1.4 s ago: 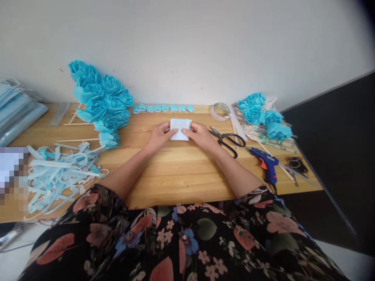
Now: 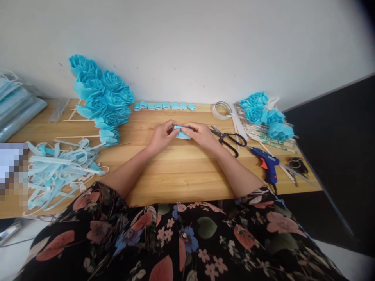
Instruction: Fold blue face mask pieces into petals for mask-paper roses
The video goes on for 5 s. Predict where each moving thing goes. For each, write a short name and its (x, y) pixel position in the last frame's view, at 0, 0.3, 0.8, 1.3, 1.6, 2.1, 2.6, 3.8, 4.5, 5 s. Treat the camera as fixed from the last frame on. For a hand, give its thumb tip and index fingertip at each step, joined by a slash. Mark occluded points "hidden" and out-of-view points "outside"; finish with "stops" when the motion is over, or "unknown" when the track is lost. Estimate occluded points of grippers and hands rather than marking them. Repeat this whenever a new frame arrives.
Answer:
stack of blue face mask pieces: (182, 133) (185, 133) (184, 134) (188, 132) (187, 134) (181, 128) (186, 133) (181, 125) (180, 128) (172, 126)
left hand: (180, 130)/(180, 127) (181, 127)/(182, 126) (180, 126)/(182, 127) (180, 126)/(182, 128) (184, 131)/(182, 130) (178, 125)/(176, 127) (173, 119)/(179, 120) (180, 125)/(178, 122) (174, 132)/(177, 126) (173, 124)/(164, 109)
right hand: (183, 128)/(181, 130) (184, 129)/(186, 133) (185, 130)/(186, 135) (186, 122)/(188, 129) (183, 125)/(183, 129) (183, 125)/(181, 125) (187, 132)/(188, 133) (184, 125)/(189, 128) (183, 135)/(181, 121) (179, 132)/(181, 132)

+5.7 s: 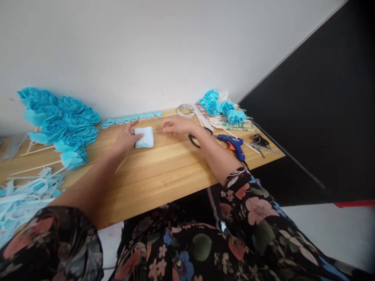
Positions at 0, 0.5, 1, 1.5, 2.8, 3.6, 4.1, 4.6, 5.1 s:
stack of blue face mask pieces: (144, 137) (141, 149) stops
single blue and white mask piece: hidden hidden hidden hidden hidden (141, 142) (142, 138) (141, 132) (146, 126)
left hand: (143, 136)/(139, 122) (138, 140)/(137, 125) (133, 163)/(137, 153) (127, 168)/(131, 158) (137, 144)/(144, 135) (138, 142)/(143, 134) (141, 139)/(141, 139) (132, 130)/(137, 136) (127, 126)/(146, 136)
right hand: (165, 131)/(163, 132) (197, 110)/(192, 109) unknown

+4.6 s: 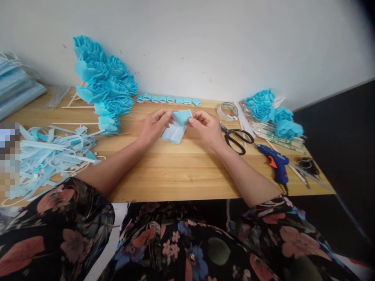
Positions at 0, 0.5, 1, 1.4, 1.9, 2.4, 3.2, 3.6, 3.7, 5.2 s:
single blue and white mask piece: (182, 117) (189, 111) (177, 118) (177, 121) (177, 124) (177, 123) (183, 117) (182, 117) (182, 117) (175, 116)
left hand: (174, 111)/(174, 120) (173, 106)/(184, 122) (174, 118)/(179, 109) (178, 121)/(180, 112) (180, 125)/(180, 115) (183, 128)/(183, 115) (179, 121)/(179, 112) (179, 120)/(175, 128) stops
right hand: (187, 119)/(189, 121) (195, 113)/(193, 115) (197, 114)/(190, 110) (188, 124)/(183, 121) (185, 126)/(187, 127) (185, 125)/(188, 127) (186, 121)/(195, 127) (187, 121)/(192, 125) (187, 121)/(189, 124) (187, 128)/(179, 119)

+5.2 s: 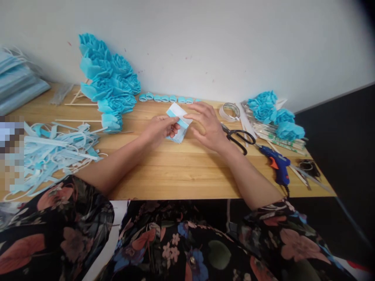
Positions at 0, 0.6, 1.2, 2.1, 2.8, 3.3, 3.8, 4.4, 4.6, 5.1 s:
single blue and white mask piece: (178, 115) (180, 117) (182, 118) (187, 121) (190, 125) (188, 126) (188, 128) (187, 126) (186, 125) (189, 122)
left hand: (179, 119)/(178, 125) (183, 122)/(180, 129) (185, 124)/(182, 132) (184, 125)/(180, 129) (187, 129)/(183, 136) (183, 124)/(181, 134) (189, 124)/(183, 132) (185, 124)/(180, 131) (185, 123)/(180, 131) (187, 128)/(183, 133)
right hand: (189, 127)/(182, 118) (187, 126)/(184, 127) (188, 122)/(191, 123) (184, 127)/(184, 121) (189, 122)/(190, 122) (191, 125)/(189, 124) (194, 127)/(188, 126) (187, 123)/(189, 129) (185, 125)/(190, 130) (189, 122)/(192, 126)

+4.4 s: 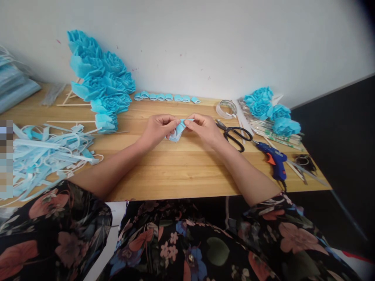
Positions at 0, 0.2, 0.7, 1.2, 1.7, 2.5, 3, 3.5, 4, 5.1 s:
single blue and white mask piece: (183, 124) (183, 123) (185, 120) (183, 119) (181, 118) (186, 117) (184, 120) stops
left hand: (181, 122)/(176, 130) (181, 122)/(176, 130) (184, 127)/(180, 131) (181, 124)/(178, 131) (180, 122)/(177, 130) (181, 114)/(178, 129) (181, 120)/(176, 128) (181, 118)/(175, 127) (178, 110)/(175, 129) (182, 117)/(174, 131)
right hand: (182, 122)/(186, 127) (181, 124)/(187, 129) (185, 121)/(188, 124) (189, 113)/(189, 116) (185, 122)/(187, 123) (186, 118)/(190, 124) (184, 121)/(191, 127) (182, 123)/(191, 128) stops

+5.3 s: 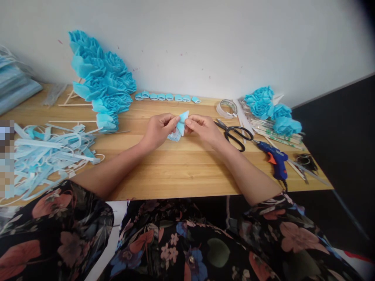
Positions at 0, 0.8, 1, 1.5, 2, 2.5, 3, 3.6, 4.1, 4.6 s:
left hand: (180, 118)/(174, 131) (180, 113)/(173, 126) (182, 115)/(174, 127) (184, 117)/(176, 129) (184, 121)/(178, 128) (184, 126)/(179, 132) (186, 126)/(180, 132) (183, 124)/(178, 129) stops
right hand: (183, 122)/(188, 130) (184, 124)/(178, 115) (181, 125)/(179, 124) (183, 121)/(186, 124) (182, 122)/(184, 108) (184, 122)/(185, 122) (186, 122)/(185, 123) (189, 114)/(187, 120) (183, 123)/(187, 126) (182, 124)/(185, 123)

